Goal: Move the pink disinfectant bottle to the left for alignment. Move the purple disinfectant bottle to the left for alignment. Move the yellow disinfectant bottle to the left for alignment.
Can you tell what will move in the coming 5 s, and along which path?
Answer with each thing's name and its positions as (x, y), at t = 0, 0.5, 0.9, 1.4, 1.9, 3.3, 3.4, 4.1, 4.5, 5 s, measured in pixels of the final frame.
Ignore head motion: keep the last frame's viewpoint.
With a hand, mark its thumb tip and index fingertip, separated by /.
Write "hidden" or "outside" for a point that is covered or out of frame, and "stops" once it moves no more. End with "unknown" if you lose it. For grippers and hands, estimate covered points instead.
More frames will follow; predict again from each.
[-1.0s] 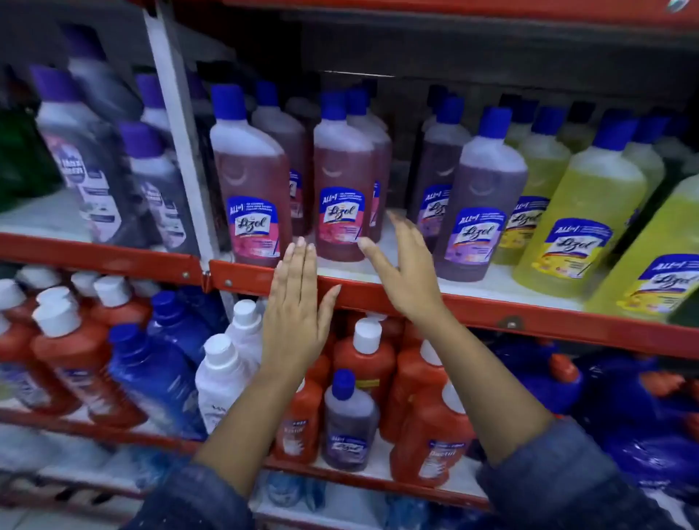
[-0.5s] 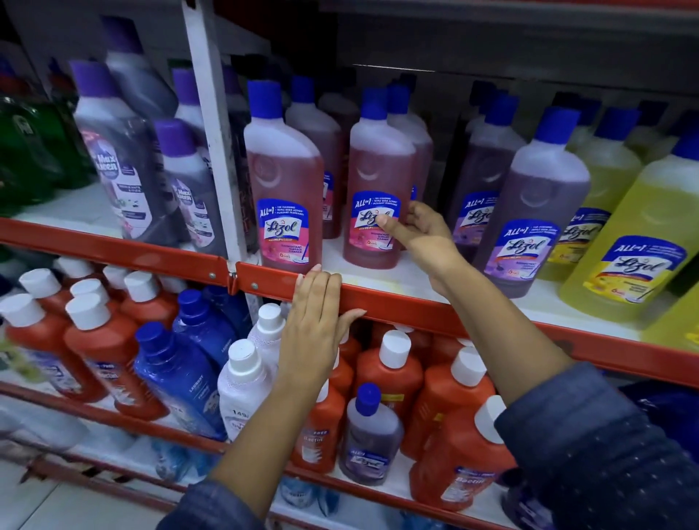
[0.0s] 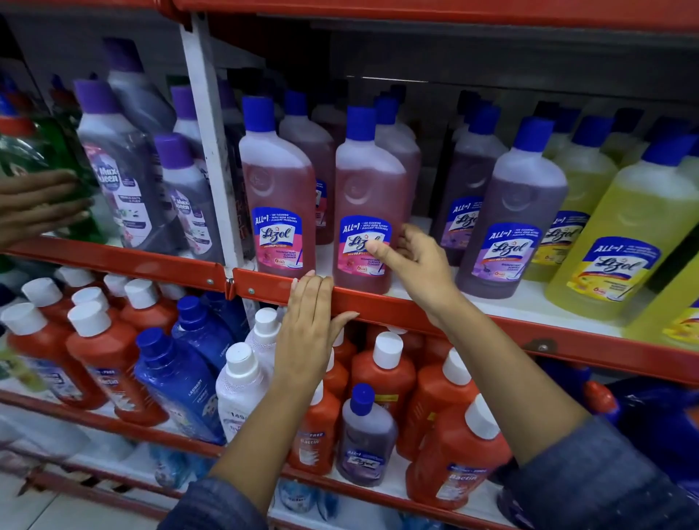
purple Lizol disinfectant bottle: (516, 221) (516, 221) (516, 221) (512, 222) (510, 233) stops
yellow Lizol disinfectant bottle: (626, 238) (626, 238) (626, 238) (626, 238) (626, 238) (621, 258) (626, 259) (643, 255) stops
left hand: (354, 305)/(326, 277) (355, 305)/(325, 279) (355, 305)/(324, 279) (355, 304)/(323, 279) (355, 305)/(323, 280) (361, 307)/(325, 285) (361, 308)/(325, 284) (361, 309)/(329, 266) (348, 258)/(328, 226) (362, 249)/(341, 232)
right hand: (370, 243)/(379, 227) (375, 266)/(391, 242) (482, 299)/(510, 274) (497, 256)/(509, 244) (499, 280)/(506, 257) (670, 152)/(678, 171) (671, 152)/(678, 175) (494, 287)/(561, 244) (380, 264)/(406, 236) (381, 254)/(401, 240)

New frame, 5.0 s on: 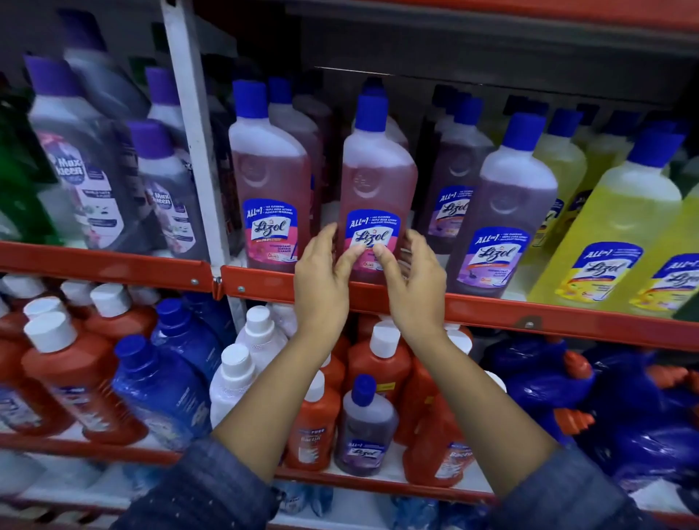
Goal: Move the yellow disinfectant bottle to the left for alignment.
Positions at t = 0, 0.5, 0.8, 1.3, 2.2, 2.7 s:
left hand: (359, 239)/(334, 223) (362, 243)/(340, 222) (431, 257)/(420, 233) (473, 246)/(458, 239) (590, 248)/(575, 241) (596, 250)/(610, 257)
right hand: (379, 244)/(395, 230) (380, 248)/(398, 229) (492, 257)/(516, 239) (488, 254)/(508, 238) (644, 270)/(654, 256) (632, 271)/(620, 256)

